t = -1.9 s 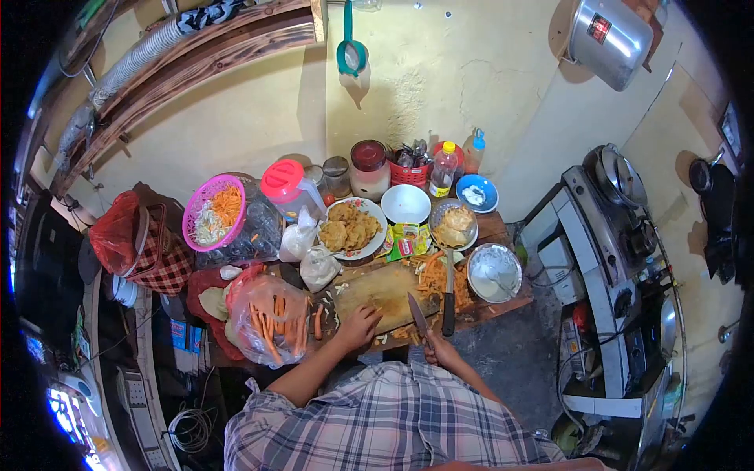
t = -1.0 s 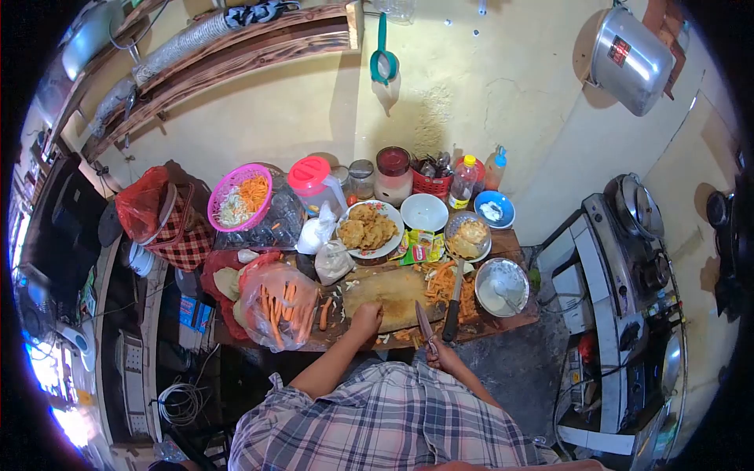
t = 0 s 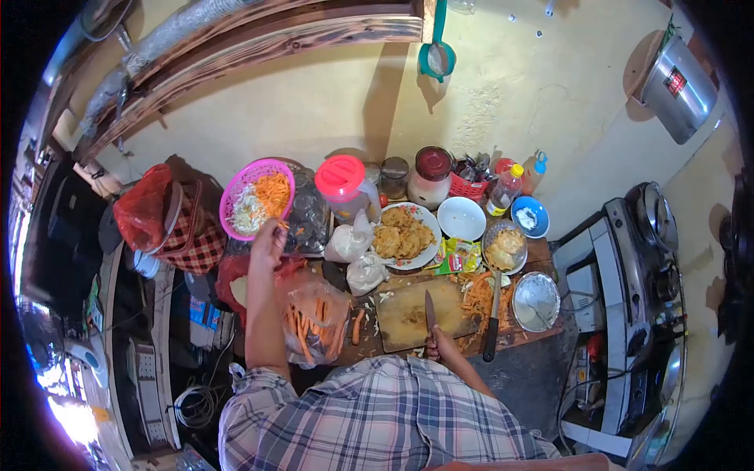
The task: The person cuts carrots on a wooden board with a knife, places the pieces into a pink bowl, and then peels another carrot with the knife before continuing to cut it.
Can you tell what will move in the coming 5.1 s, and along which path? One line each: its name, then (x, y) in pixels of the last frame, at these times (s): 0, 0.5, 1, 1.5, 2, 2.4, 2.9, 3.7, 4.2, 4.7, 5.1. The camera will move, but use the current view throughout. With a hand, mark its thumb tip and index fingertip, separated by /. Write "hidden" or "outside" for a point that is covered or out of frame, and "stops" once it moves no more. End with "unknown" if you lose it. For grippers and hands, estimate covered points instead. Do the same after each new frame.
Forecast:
short pointed kitchen knife: (430, 317) (435, 315) (432, 324) (446, 337) (430, 339) (420, 325) (426, 327) (417, 325) (410, 331) (404, 326) (415, 311)
small whole carrot: (357, 326) (357, 326) (357, 326) (411, 325) (417, 326) (410, 326) (406, 327) (394, 319) (394, 323) (395, 323) (378, 321)
handful of thin carrot strips: (283, 225) (276, 192) hidden hidden hidden hidden hidden hidden hidden hidden hidden
left hand: (276, 220)/(276, 217) (287, 212)/(273, 191) (359, 338)/(351, 329) (406, 340)/(404, 334) (409, 339)/(407, 335) (405, 341)/(403, 335) (399, 331)/(403, 327) (398, 325)/(394, 317) (397, 327)/(390, 325) (398, 326)/(390, 324) (380, 322)/(381, 315)
right hand: (435, 325)/(429, 337) (438, 324)/(429, 338) (436, 337)/(432, 350) (455, 354)/(453, 356) (435, 349)/(439, 347) (426, 341)/(434, 344) (433, 342)/(433, 349) (423, 340)/(427, 348) (413, 347)/(420, 350) (407, 341)/(413, 345) (410, 332)/(417, 334)

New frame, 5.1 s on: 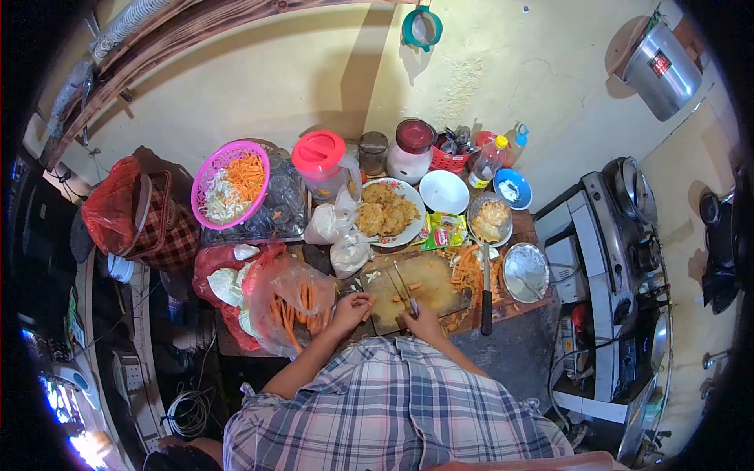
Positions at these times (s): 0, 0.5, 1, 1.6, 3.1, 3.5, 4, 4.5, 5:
short pointed kitchen knife: (405, 290) (404, 281) (470, 266) (430, 305) (433, 310) (441, 314) (459, 319) (487, 301) (503, 287)
small whole carrot: (366, 304) (368, 304) (396, 286) (405, 284) (424, 296) (432, 302) (452, 316) (494, 310) (506, 299)
left hand: (371, 304)/(370, 297) (365, 303)/(367, 293) (390, 283)/(396, 278) (401, 282)/(407, 277) (420, 301)/(425, 291) (426, 305)/(436, 295) (446, 313)/(454, 309) (488, 303)/(495, 301) (502, 293)/(503, 292)
right hand: (402, 312)/(409, 314) (418, 292)/(420, 287) (474, 262)/(471, 276) (457, 292)/(466, 301) (463, 298)/(471, 309) (468, 301)/(476, 312) (486, 312)/(490, 324) (517, 297)/(516, 309) (527, 281)/(526, 295)

